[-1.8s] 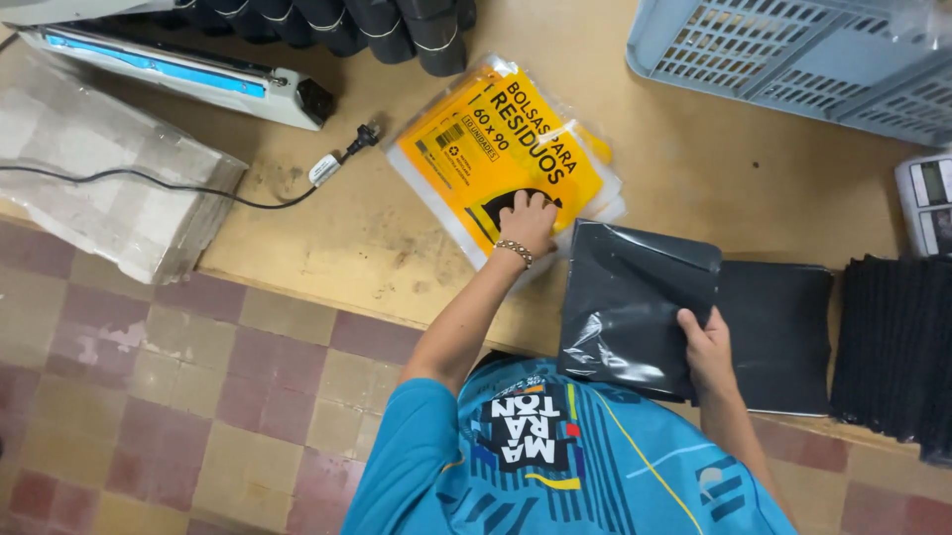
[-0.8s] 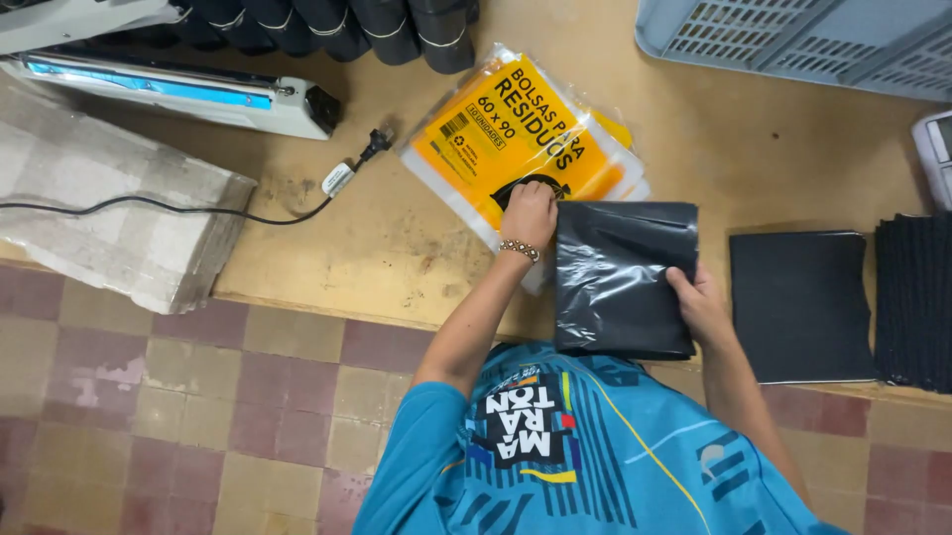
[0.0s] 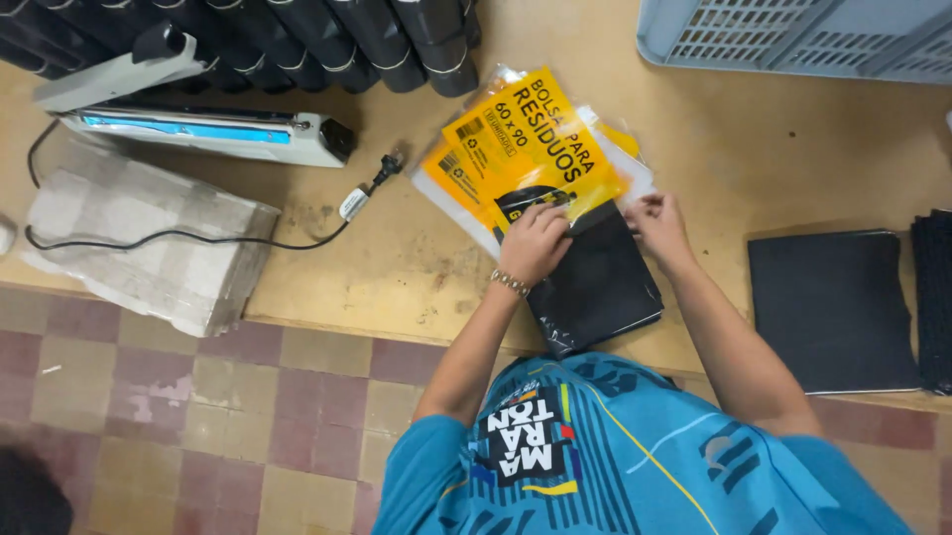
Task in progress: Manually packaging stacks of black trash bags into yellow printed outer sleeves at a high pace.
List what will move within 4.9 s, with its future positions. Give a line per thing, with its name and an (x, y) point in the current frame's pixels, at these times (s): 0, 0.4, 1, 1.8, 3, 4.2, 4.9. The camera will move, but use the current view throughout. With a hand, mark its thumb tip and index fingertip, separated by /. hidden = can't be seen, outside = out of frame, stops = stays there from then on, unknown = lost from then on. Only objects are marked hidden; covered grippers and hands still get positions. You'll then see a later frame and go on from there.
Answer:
folded stack of black trash bags: (592, 279) (561, 301) stops
yellow printed sleeve: (533, 153) (530, 161) (561, 224) (426, 260) (414, 269) stops
folded stack of black trash bags: (833, 311) (833, 311) (833, 311) (838, 309) (755, 311) (574, 100) (749, 277)
yellow printed sleeve: hidden hidden hidden (571, 177) (602, 169) (597, 161) (568, 159)
left hand: (568, 234)/(559, 228) (512, 262)/(500, 257) (519, 317)/(515, 307) (399, 309)/(422, 281) (572, 167)/(569, 184) (583, 197)/(578, 197) (606, 221)/(599, 219)
right hand: (626, 202)/(641, 200) (625, 193)/(632, 196) (648, 262)/(651, 271) (781, 295)/(819, 280) (812, 320)/(813, 304) (601, 117)/(609, 100) (812, 262)/(811, 247)

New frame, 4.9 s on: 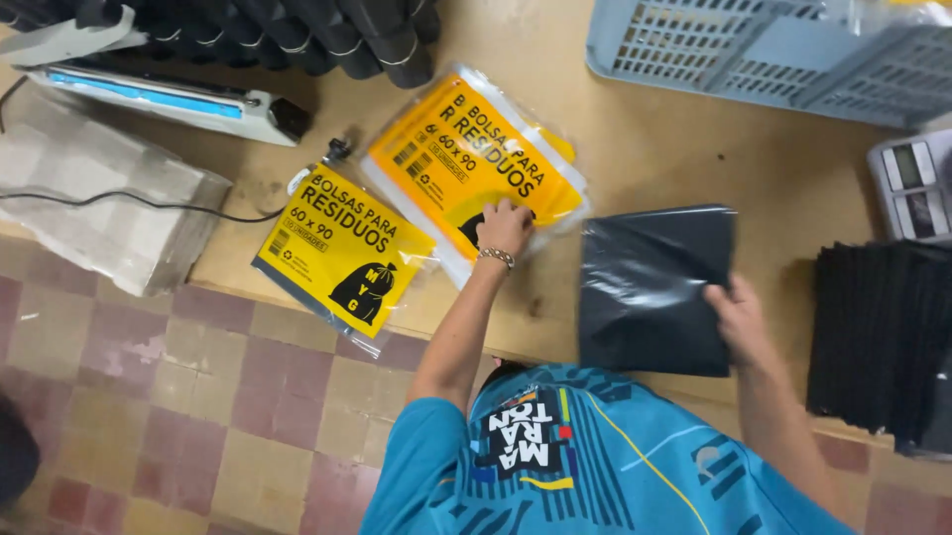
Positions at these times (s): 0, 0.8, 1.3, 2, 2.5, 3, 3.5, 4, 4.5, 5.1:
folded stack of black trash bags: (656, 291) (619, 296) (559, 311) (546, 307) (532, 272) (276, 210) (330, 252) stops
yellow printed sleeve: (483, 160) (491, 178) (509, 186) (525, 249) (547, 267) (269, 199) (336, 247) stops
folded stack of black trash bags: hidden hidden hidden hidden hidden hidden outside (668, 299) (669, 312) (640, 292)
left hand: (534, 224)/(528, 222) (536, 226)/(537, 230) (552, 252)/(547, 248) (490, 345)/(486, 340) (520, 330)/(521, 306) (262, 256)/(255, 282) (415, 283)/(394, 273) (599, 292)/(579, 258) (649, 271)/(636, 260) (515, 240)/(505, 232)
right hand: (709, 283)/(712, 269) (670, 286)/(671, 269) (581, 283)/(585, 264) (609, 300)/(614, 304) (586, 313)/(575, 324) (865, 319)/(926, 310) outside (599, 345)/(600, 329) (662, 322)/(692, 276) (673, 287)/(674, 301)

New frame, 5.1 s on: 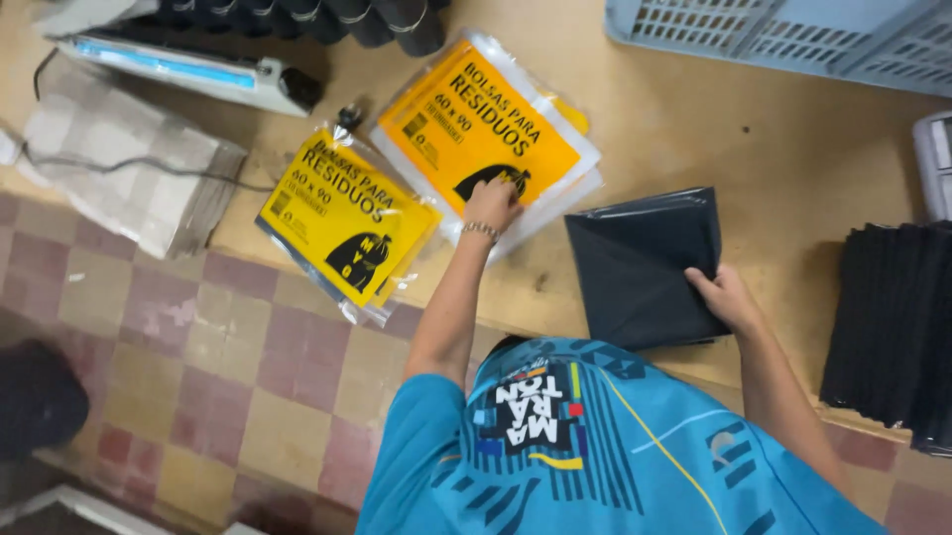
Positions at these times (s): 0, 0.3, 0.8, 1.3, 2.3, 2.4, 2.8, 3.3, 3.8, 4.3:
folded stack of black trash bags: (649, 269) (649, 271) (661, 267) (591, 243) (541, 261) stops
yellow printed sleeve: (479, 134) (478, 136) (480, 128) (476, 131) (468, 130) (470, 130) (464, 129) (479, 164) (517, 224) (524, 210)
left hand: (522, 211)/(512, 203) (505, 172)/(505, 174) (521, 178)/(514, 174) (527, 188)/(523, 189) (529, 145)/(526, 141) (545, 153)/(531, 140) (450, 223)/(440, 205) (465, 277)/(466, 264) (486, 217)/(473, 196) (493, 120)/(483, 111)
right hand: (683, 263)/(684, 279) (686, 262)/(687, 268) (693, 266)/(697, 273) (619, 237)/(625, 242) (547, 169)/(549, 162) (549, 170)/(550, 164) (555, 161)/(556, 167) (565, 197)/(570, 203) (581, 202)/(587, 192) (512, 119)/(494, 104)

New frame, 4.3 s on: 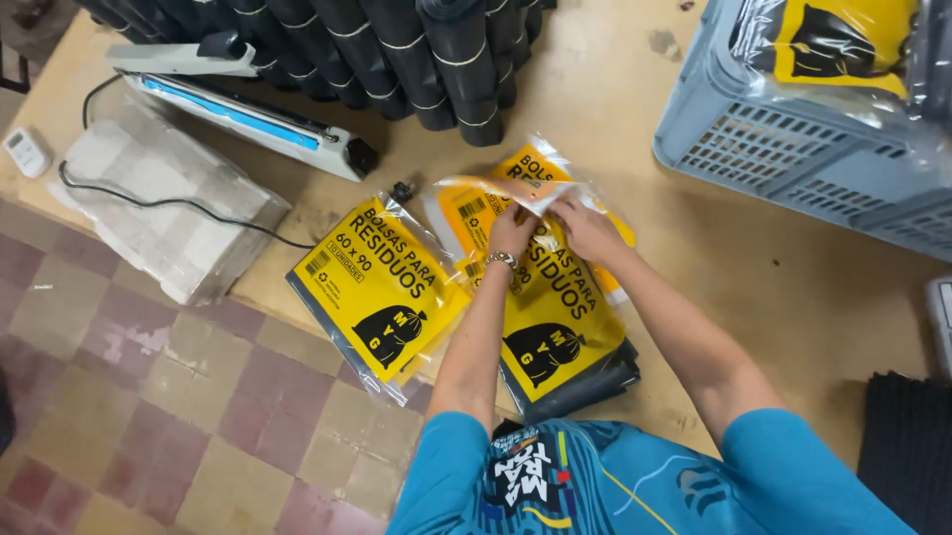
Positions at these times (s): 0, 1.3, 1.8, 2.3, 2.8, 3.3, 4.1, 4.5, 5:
folded stack of black trash bags: (568, 349) (568, 349) (568, 349) (568, 349) (607, 353) (610, 357) (362, 300) (361, 289) (368, 287)
yellow printed sleeve: (556, 305) (538, 298) (540, 297) (539, 294) (608, 336) (604, 354) (347, 304) (346, 288) (364, 282)
left hand: (540, 219)/(528, 208) (546, 218)/(545, 218) (550, 226)/(540, 205) (525, 374)/(506, 371) (521, 416)/(503, 412) (529, 407)/(529, 415) (354, 377)/(351, 386) (379, 243)/(358, 221) (405, 247)/(374, 217)
right hand: (564, 226)/(547, 209) (552, 198)/(558, 196) (560, 179)/(579, 169) (609, 321)/(615, 316) (645, 405)/(648, 402) (683, 396)/(684, 389) (450, 271)/(439, 266) (438, 299)/(440, 272) (472, 290)/(467, 290)

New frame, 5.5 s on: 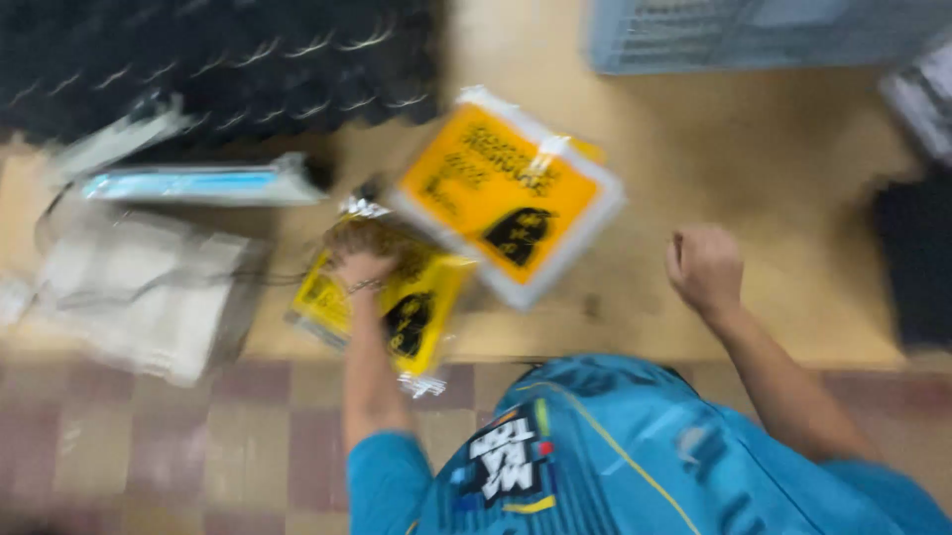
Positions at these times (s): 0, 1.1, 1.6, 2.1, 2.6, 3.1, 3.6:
folded stack of black trash bags: hidden hidden (748, 303) (724, 303) (698, 277) (632, 293) (717, 173)
yellow printed sleeve: (503, 190) (511, 187) (499, 193) (545, 186) (561, 190) (569, 176) (586, 208)
left hand: (397, 250)/(368, 232) (566, 255)/(545, 231) (549, 236)/(545, 237) (599, 220)/(601, 218) (614, 227)/(612, 227) (607, 251)/(599, 238) (551, 303)/(542, 300)

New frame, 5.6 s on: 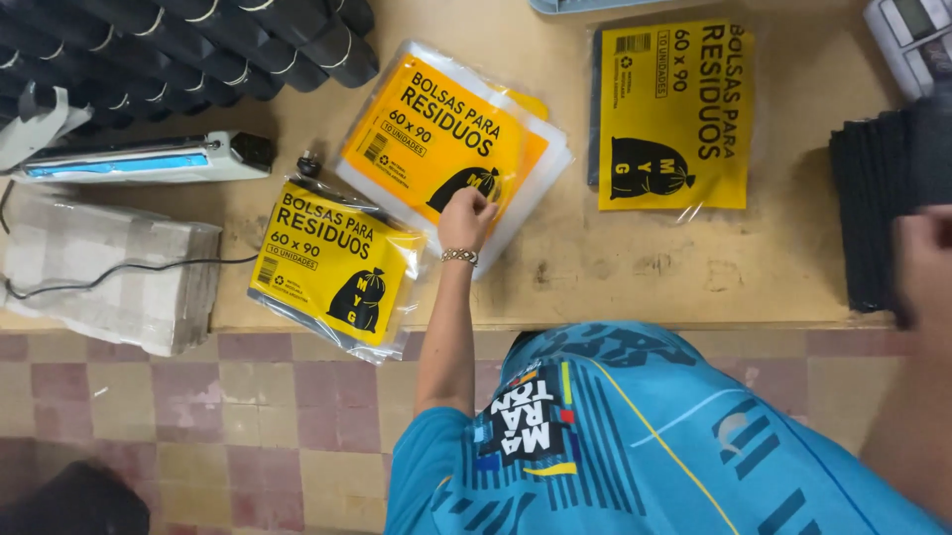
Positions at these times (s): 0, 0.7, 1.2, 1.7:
folded stack of black trash bags: hidden (673, 255) (673, 269) (586, 225)
left hand: (494, 207)/(483, 213) (502, 210)/(489, 202) (424, 142)/(430, 146) (446, 159)/(446, 165)
right hand: (916, 220)/(917, 222) (704, 256)/(751, 223) (703, 267)/(714, 254) (623, 210)/(617, 204)

